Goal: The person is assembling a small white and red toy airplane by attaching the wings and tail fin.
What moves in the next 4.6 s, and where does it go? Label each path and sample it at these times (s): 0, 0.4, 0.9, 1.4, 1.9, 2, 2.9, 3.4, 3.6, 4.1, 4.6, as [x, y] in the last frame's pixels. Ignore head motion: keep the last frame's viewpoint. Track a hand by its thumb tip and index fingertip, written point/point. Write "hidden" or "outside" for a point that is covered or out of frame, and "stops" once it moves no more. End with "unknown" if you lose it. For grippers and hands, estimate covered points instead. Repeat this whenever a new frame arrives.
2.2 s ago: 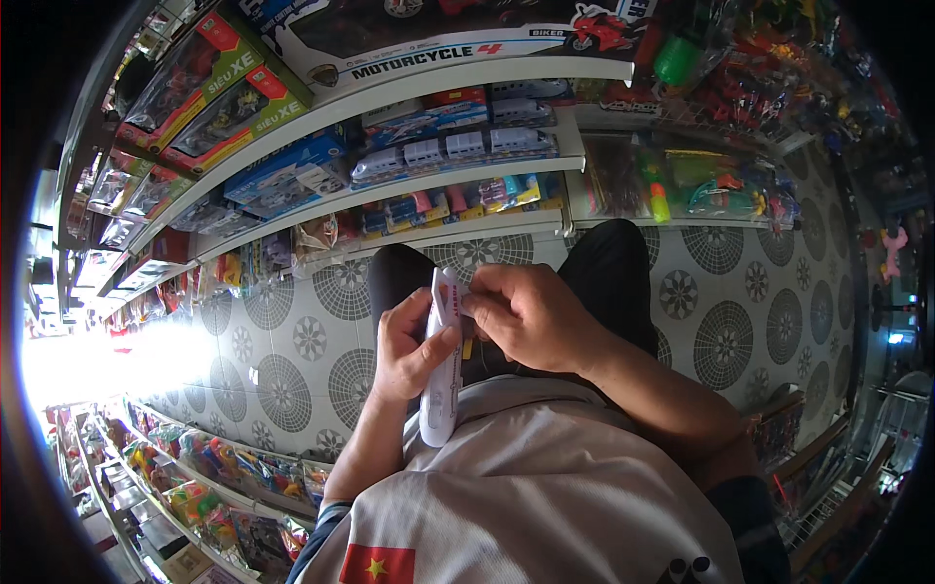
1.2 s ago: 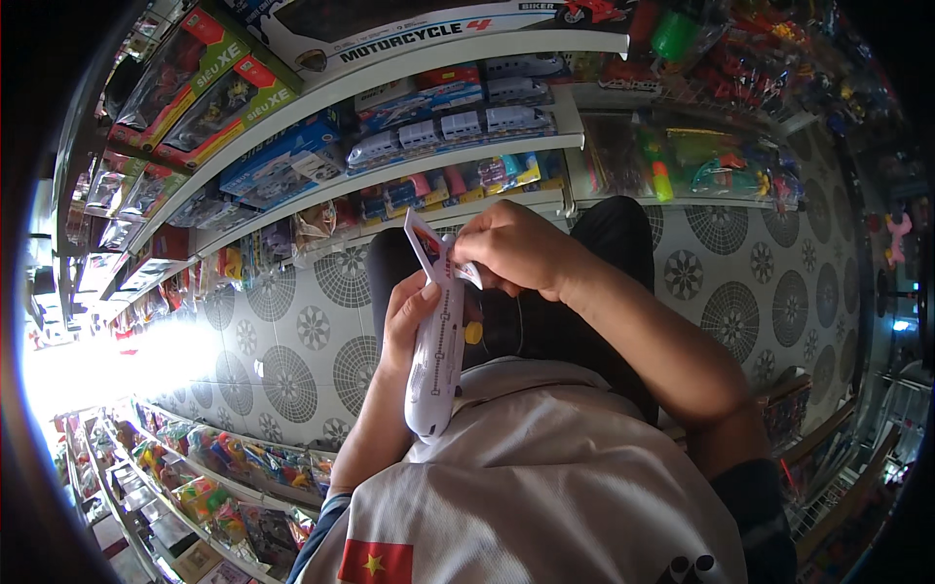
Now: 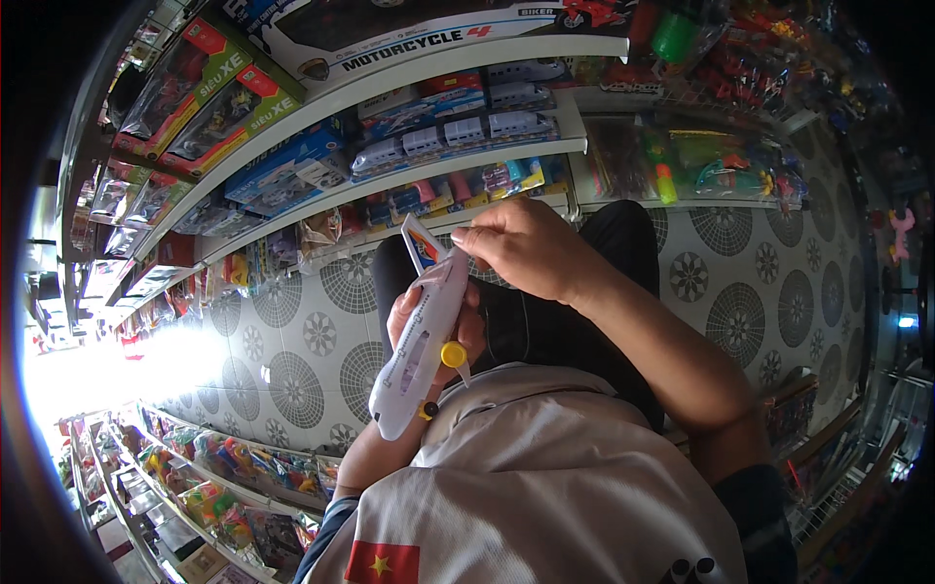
white toy airplane body with tail fin: [421, 343] [450, 354] [445, 355] [438, 352] [447, 355] [449, 356] [454, 363] [455, 365] stops
small white plastic wing piece: hidden [476, 279] [479, 274] [489, 290] [480, 285] [480, 287] [482, 295] [486, 294] [486, 292] [488, 295] [500, 307]
left hand: [402, 287]/[472, 294] [454, 319]/[483, 292] [438, 315]/[487, 301] [418, 292]/[493, 311] [433, 297]/[497, 316] [438, 302]/[496, 310] [466, 320]/[487, 302] [472, 326]/[486, 309] [479, 329]/[485, 310] [481, 329]/[486, 314] [467, 321]/[489, 310]
right hand: [455, 234]/[482, 259] [477, 286]/[495, 304] [477, 284]/[490, 299] [482, 277]/[494, 304] [480, 288]/[489, 309] [480, 289]/[489, 311] [482, 294]/[491, 313] [482, 297]/[491, 314] [482, 300]/[491, 317] [486, 300]/[495, 317] [489, 281]/[491, 305]

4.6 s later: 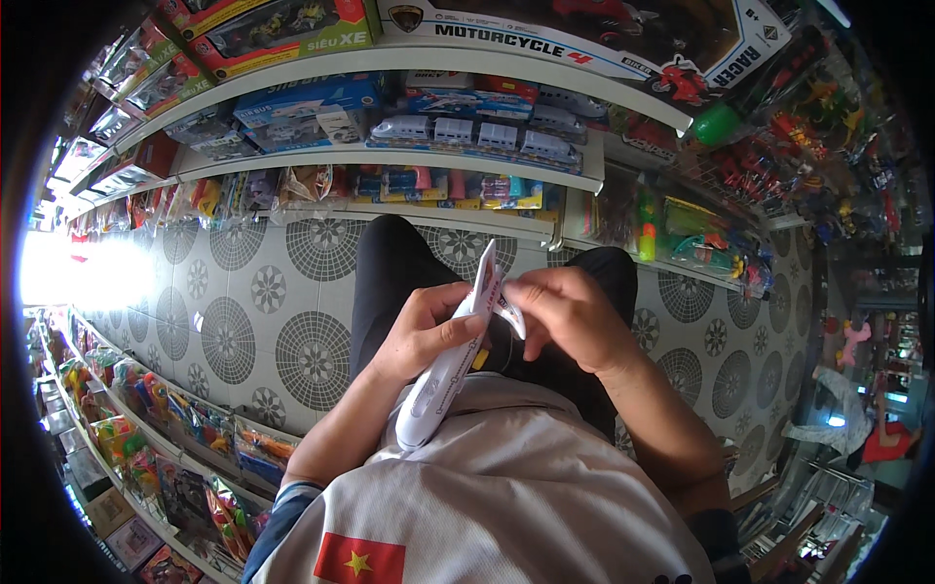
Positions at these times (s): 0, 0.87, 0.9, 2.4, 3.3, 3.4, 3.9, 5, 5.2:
white toy airplane body with tail fin: [446, 368] [451, 375] [451, 372] [447, 359] [479, 358] [485, 365] [497, 376] [489, 372] [492, 368]
small white plastic wing piece: [513, 317] [514, 340] [514, 336] [521, 229] [556, 208] [573, 206] [581, 226] [608, 238] [598, 238]
small white plastic wing piece: hidden hidden hidden hidden hidden hidden [393, 306] [493, 308] [499, 311]
left hand: [480, 323]/[493, 316] [487, 345]/[496, 318] [487, 342]/[496, 316] [455, 309]/[515, 334] [451, 385]/[468, 364] [439, 373]/[457, 349] [382, 280]/[412, 267] [479, 311]/[481, 298] [487, 317]/[486, 306]
right hand: [511, 290]/[502, 313] [504, 316]/[504, 337] [503, 311]/[502, 333] [525, 237]/[510, 244] [566, 220]/[542, 218] [582, 223]/[560, 220] [594, 234]/[569, 234] [624, 242]/[592, 225] [609, 236]/[583, 236]

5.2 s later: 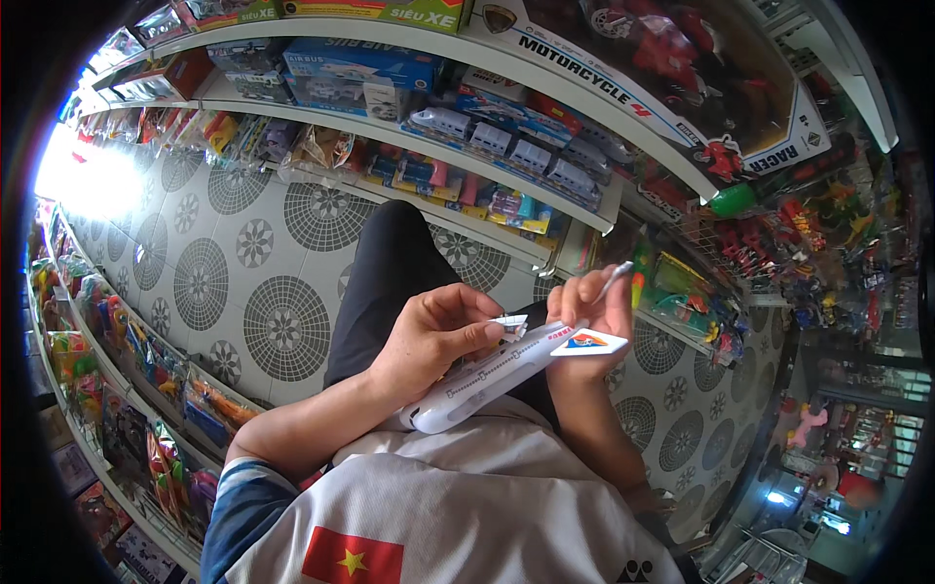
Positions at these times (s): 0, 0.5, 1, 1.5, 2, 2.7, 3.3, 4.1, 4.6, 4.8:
white toy airplane body with tail fin: [486, 377] [527, 354] [493, 364] [538, 344] [534, 346] [528, 340] [523, 341] [514, 342] stops
small white plastic wing piece: [615, 277] [621, 230] [584, 248] [557, 204] [565, 230] [552, 245] [543, 246] [533, 248] [530, 257] [532, 258]
small white plastic wing piece: [510, 324] [515, 302] [502, 282] [525, 303] [523, 322] [499, 284] [502, 284] [491, 290] stops
left hand: [498, 327]/[497, 316] [502, 309]/[500, 295] [496, 295]/[490, 282] [514, 305]/[513, 296] [514, 323]/[511, 313] [494, 294]/[488, 279] [496, 294]/[493, 280] [501, 299]/[496, 290] [495, 308]/[486, 301] [494, 310]/[485, 304]
right hand: [624, 279]/[602, 272] [631, 238]/[612, 241] [600, 244]/[578, 255] [572, 203]/[553, 208] [576, 237]/[551, 240] [569, 265]/[537, 257] [559, 261]/[528, 262] [543, 261]/[525, 271] [543, 265]/[523, 279] [543, 268]/[522, 283]

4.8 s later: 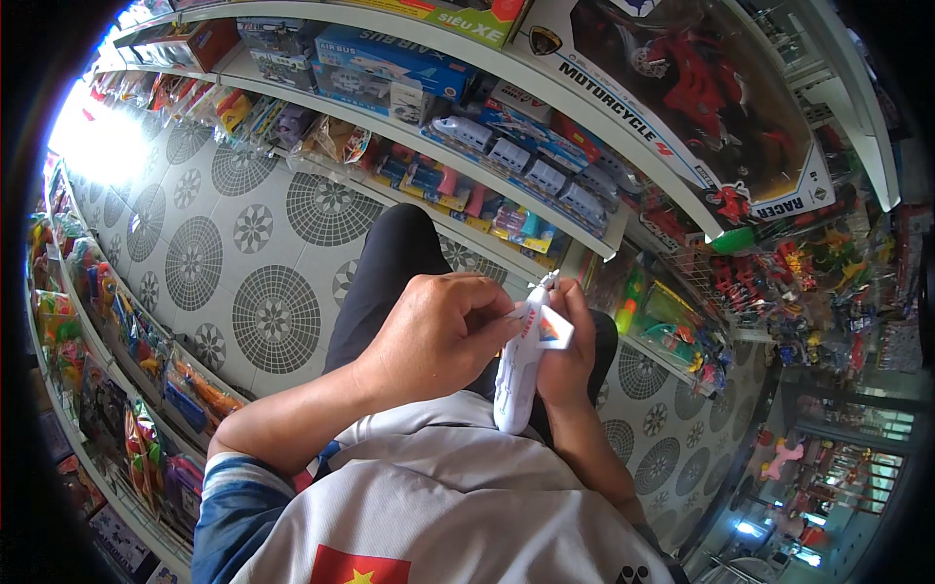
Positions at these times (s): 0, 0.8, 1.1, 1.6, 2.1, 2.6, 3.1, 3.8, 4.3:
small white plastic wing piece: [551, 279] [546, 267] [549, 269] [553, 267] [552, 265] [550, 271] [552, 278] [559, 279] [568, 268]
left hand: [512, 327]/[504, 320] [511, 295]/[495, 308] [510, 304]/[501, 306] [522, 310]/[511, 309] [519, 313]/[512, 312] [519, 314]/[509, 312] [517, 323]/[508, 320] [517, 319]/[507, 318] [524, 319]/[516, 313]
right hand: [561, 290]/[538, 302] [552, 277]/[531, 287] [558, 278]/[535, 286] [570, 287]/[538, 267] [571, 282]/[537, 262] [573, 285]/[544, 280] [568, 291]/[538, 291] [558, 299]/[541, 295] [575, 282]/[554, 286]

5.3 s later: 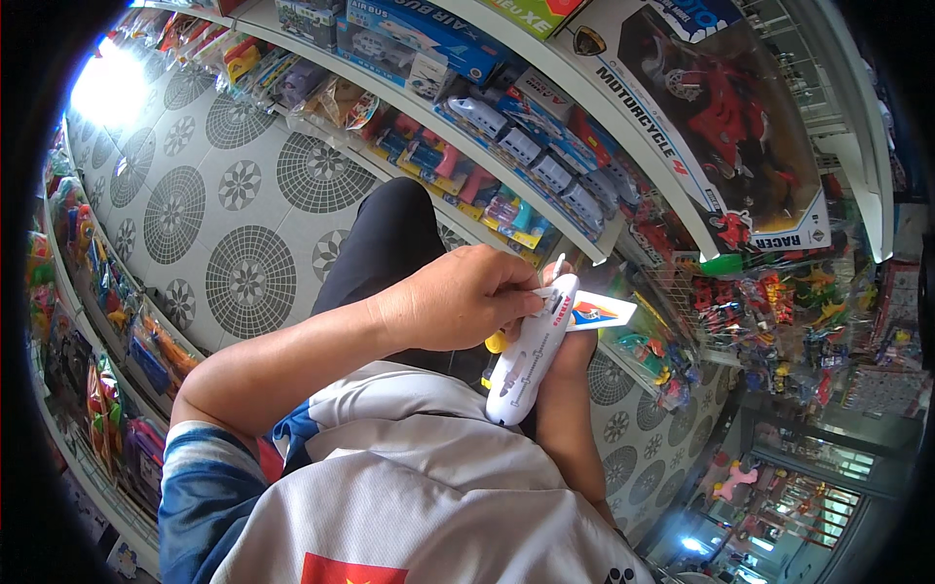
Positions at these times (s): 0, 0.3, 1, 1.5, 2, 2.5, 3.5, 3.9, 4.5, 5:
small white plastic wing piece: [560, 264] [559, 264] [557, 270] [562, 276] [566, 280] [566, 279] [563, 272] [569, 270] [593, 250] [591, 258]
small white plastic wing piece: [541, 293] [531, 296] [507, 301] [524, 303] [524, 307] [524, 306] [525, 297] [525, 296] hidden hidden
left hand: [535, 303]/[525, 313] [534, 305]/[523, 308] [529, 309]/[516, 305] [521, 318]/[509, 311] [524, 322]/[507, 317] [521, 318]/[507, 315] [520, 313]/[503, 314] [526, 310]/[512, 309] [560, 313]/[574, 255] [549, 313]/[566, 258]
right hand: [572, 276]/[542, 275] [576, 275]/[540, 273] [570, 287]/[543, 269] [568, 290]/[543, 282] [559, 303]/[550, 299] [550, 302]/[547, 295] [570, 285]/[543, 286] [578, 280]/[555, 288] [608, 275]/[570, 263] [585, 283]/[582, 265]

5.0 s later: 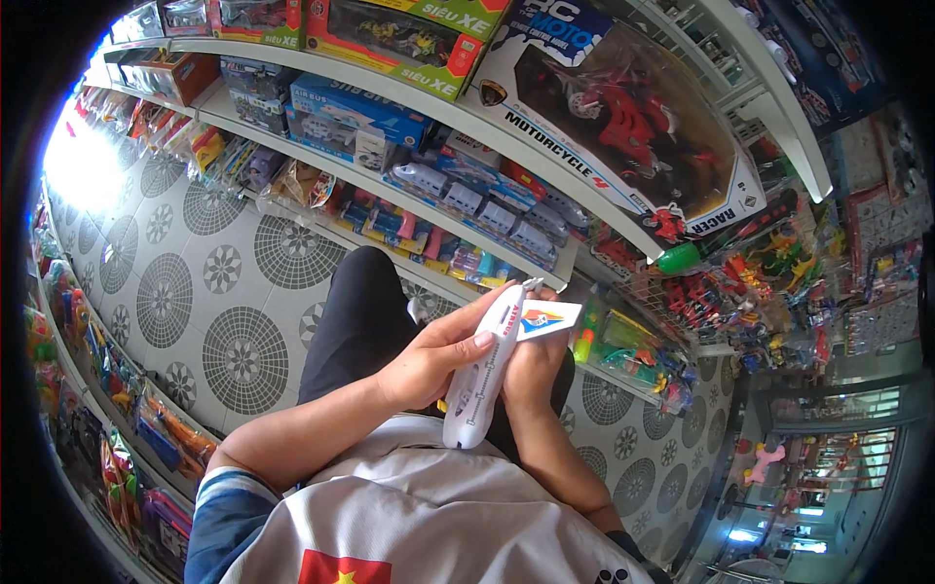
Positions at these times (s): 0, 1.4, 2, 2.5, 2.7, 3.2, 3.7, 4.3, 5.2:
white toy airplane body with tail fin: [482, 371] [313, 289] [288, 280] [272, 280] [280, 270] [295, 290] [322, 342] [349, 364] [352, 369]
small white plastic wing piece: [532, 283] [463, 308] hidden hidden hidden [377, 257] [408, 298] [406, 314] hidden
small white plastic wing piece: hidden [406, 296] [406, 296] [401, 301] [379, 290] [337, 237] [353, 270] [341, 314] [310, 327]
left hand: [494, 336]/[509, 288] [284, 255]/[312, 254] [275, 271]/[290, 281] [262, 273]/[279, 288] [269, 262]/[289, 273] [273, 265]/[294, 257] [298, 314]/[326, 295] [320, 336]/[358, 311] [312, 327]/[341, 315]
right hand: [530, 306]/[526, 291] [456, 296]/[450, 297] [415, 311]/[423, 303] [406, 310]/[412, 303] [386, 296]/[391, 292] [348, 267]/[357, 250] [373, 294]/[382, 275] [371, 312]/[383, 301] [360, 312]/[359, 302]

